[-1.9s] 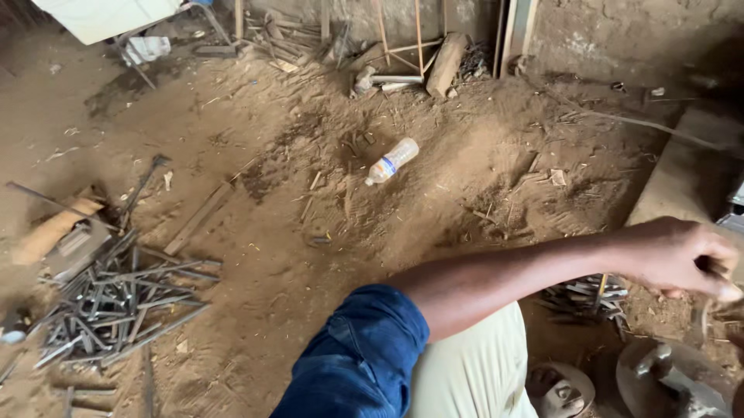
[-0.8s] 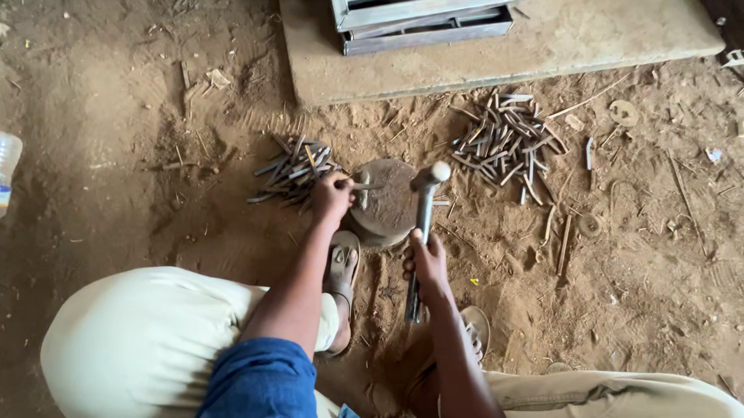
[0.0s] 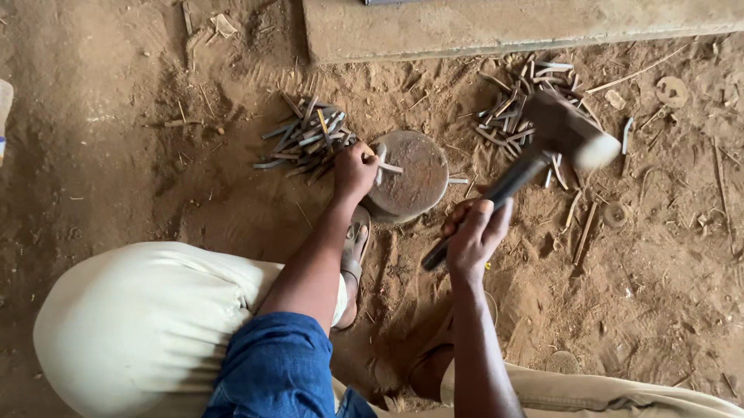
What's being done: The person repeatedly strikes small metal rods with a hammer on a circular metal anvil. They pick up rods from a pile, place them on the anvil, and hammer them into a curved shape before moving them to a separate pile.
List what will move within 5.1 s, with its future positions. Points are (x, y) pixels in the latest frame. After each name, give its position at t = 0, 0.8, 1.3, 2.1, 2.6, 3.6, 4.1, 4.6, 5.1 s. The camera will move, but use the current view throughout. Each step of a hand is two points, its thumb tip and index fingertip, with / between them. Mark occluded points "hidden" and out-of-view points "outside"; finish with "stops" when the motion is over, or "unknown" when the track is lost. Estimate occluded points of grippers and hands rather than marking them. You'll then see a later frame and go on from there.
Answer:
metal-handled hammer: (523, 168) (423, 197) (433, 203) (436, 204) (444, 188) (422, 210) (442, 204) (439, 201) (459, 200)
short bent metal rod: (385, 165) (384, 165) (383, 163) (387, 183) (393, 188) (394, 192) (392, 185) (397, 188) (399, 188)
left hand: (376, 153)/(374, 156) (378, 152)/(375, 153) (376, 149)/(371, 160) (381, 185)/(378, 185) (389, 200)/(385, 202) (396, 192)/(390, 201) (387, 189)/(394, 202) (396, 194)/(403, 215) (399, 196)/(397, 209)
right hand: (478, 202)/(474, 191) (427, 213)/(420, 217) (426, 218)/(423, 227) (429, 218)/(425, 227) (434, 214)/(431, 219) (423, 226)/(423, 235) (436, 219)/(432, 226) (434, 218)/(430, 224) (438, 224)/(436, 221)

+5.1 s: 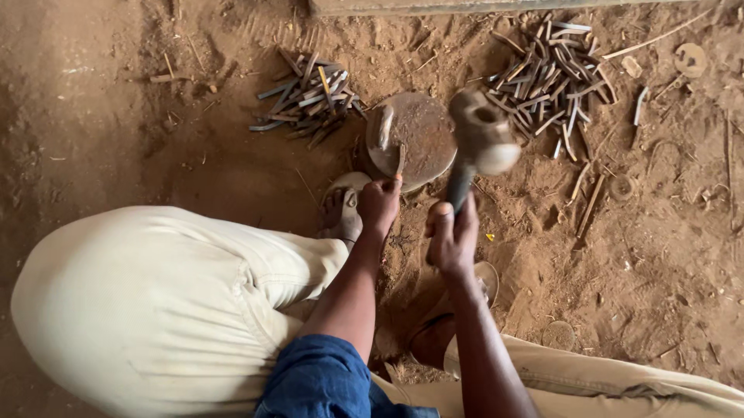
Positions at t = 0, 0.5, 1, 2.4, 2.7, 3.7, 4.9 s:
metal-handled hammer: (463, 176) (505, 157) (455, 182) (435, 184) (449, 175) (452, 192) (427, 165)
short bent metal rod: (401, 161) (405, 160) (404, 160) (406, 161) (408, 159) (404, 158) (254, 82)
left hand: (401, 171)/(398, 184) (404, 169)/(406, 185) (405, 157)/(405, 174) (402, 166)/(401, 185) (407, 165)/(398, 176) (400, 158)/(408, 174) (359, 84)/(348, 69)
right hand: (441, 201)/(438, 198) (475, 194)/(465, 195) (444, 203)/(440, 207) (431, 200)/(431, 214) (446, 195)/(443, 204) (442, 202)/(437, 217) (418, 199)/(434, 192)

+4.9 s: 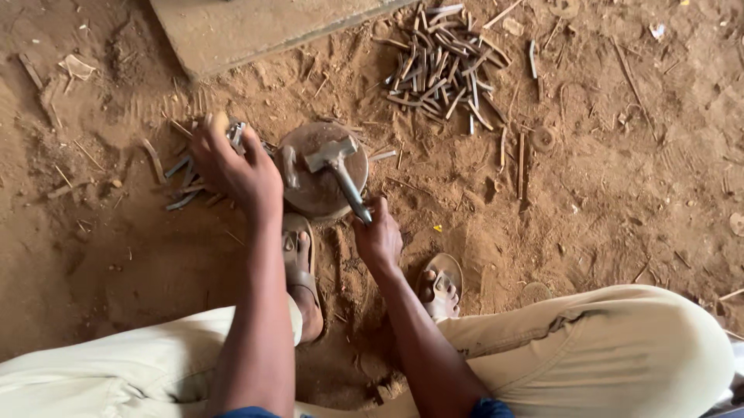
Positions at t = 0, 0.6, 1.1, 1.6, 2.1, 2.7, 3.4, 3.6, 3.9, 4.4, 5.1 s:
metal-handled hammer: (345, 182) (347, 201) (347, 201) (347, 201) (347, 201) (347, 201) (351, 184) (366, 181) (373, 184) (338, 192) (339, 184)
short bent metal rod: hidden hidden hidden (476, 74) (412, 82) (279, 158) (280, 155) (300, 164) stops
left hand: (244, 132)/(226, 122) (404, 178)/(396, 162) (330, 201)/(321, 179) (296, 206)/(288, 180) (241, 182)/(239, 118) (255, 161)/(257, 143) (274, 147)/(269, 157) (293, 154)/(284, 157) (296, 148)/(279, 157) (293, 155)/(281, 171) (299, 146)/(282, 168)
right hand: (357, 214)/(370, 202) (376, 166)/(385, 163) (476, 94)/(481, 96) (467, 76)/(473, 82) (416, 96)/(408, 94) (302, 156)/(305, 139) (352, 215)/(360, 212) (365, 201)/(355, 215) (362, 213)/(368, 205) (339, 217)/(346, 217) (348, 203)/(348, 211)

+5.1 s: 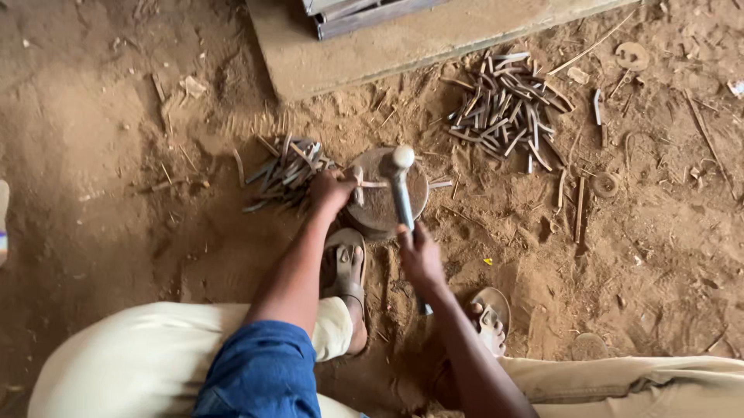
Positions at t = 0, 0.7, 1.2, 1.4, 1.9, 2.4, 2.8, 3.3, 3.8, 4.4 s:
metal-handled hammer: (402, 206) (427, 197) (410, 218) (410, 216) (432, 187) (451, 174) (412, 204) (433, 191) (411, 204) (398, 195)
left hand: (366, 168)/(348, 186) (363, 171)/(351, 175) (356, 174)/(349, 190) (357, 176)/(352, 190) (365, 167)/(352, 183) (364, 170)/(357, 178) (366, 168)/(357, 174) (365, 169)/(358, 184) stops
right hand: (407, 225)/(405, 232) (418, 222)/(418, 226) (408, 232)/(409, 242) (408, 232)/(409, 241) (418, 220)/(416, 225) (432, 215)/(427, 216) (407, 231)/(411, 242) (428, 222)/(424, 230) (410, 227)/(408, 237) (398, 226)/(402, 234)

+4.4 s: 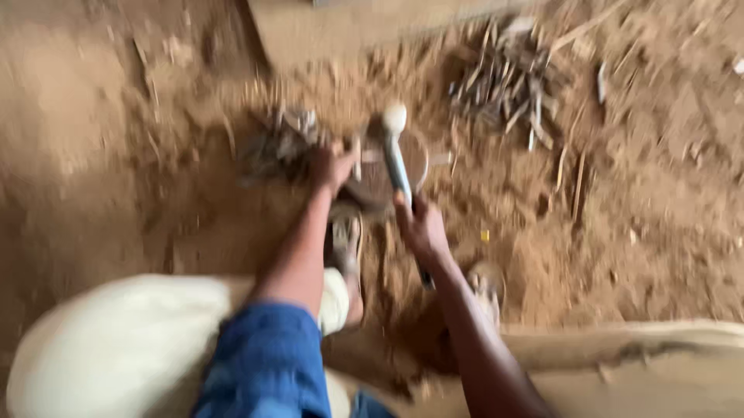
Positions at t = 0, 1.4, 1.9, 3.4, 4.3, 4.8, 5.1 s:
metal-handled hammer: (398, 168) (404, 197) (395, 200) (452, 230) (452, 230) (452, 230) (465, 229)
short bent metal rod: (366, 156) (287, 154) hidden hidden hidden hidden hidden
short grey metal rod: hidden hidden hidden (397, 141) (393, 138) (364, 168) (367, 173)
left hand: (363, 137)/(355, 155) (299, 151)/(286, 153) (305, 148)/(290, 147) (370, 250)/(357, 233) (332, 107)/(333, 56) (346, 178)/(335, 151) (353, 173)/(339, 173)
right hand: (396, 200)/(400, 209) (399, 216)/(402, 222) (391, 219)/(395, 227) (403, 136)/(402, 136) (389, 140)/(389, 128) (464, 179)/(467, 175) (447, 226)/(458, 240)

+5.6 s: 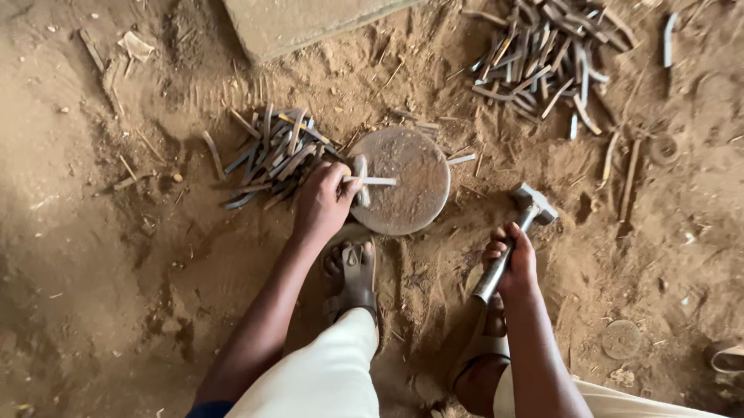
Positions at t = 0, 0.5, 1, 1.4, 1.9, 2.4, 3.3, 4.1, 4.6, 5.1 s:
metal-handled hammer: (518, 232) (448, 214) (455, 208) (431, 211) (437, 204) (431, 220) (442, 220) (475, 203) (474, 202) (455, 219)
left hand: (359, 180)/(345, 178) (361, 180)/(357, 174) (363, 182)/(359, 180) (360, 178)/(359, 172) (360, 177)/(357, 175) (359, 173)/(360, 170) (360, 183)/(360, 179) (364, 180)/(362, 176) stops
right hand: (508, 223)/(506, 229) (445, 243)/(451, 217) (448, 237)/(458, 207) (432, 235)/(437, 221) (433, 227)/(438, 210) (425, 237)/(434, 216) (447, 240)/(444, 228) (463, 232)/(467, 211) (465, 229)/(467, 220) (441, 234)/(448, 234)

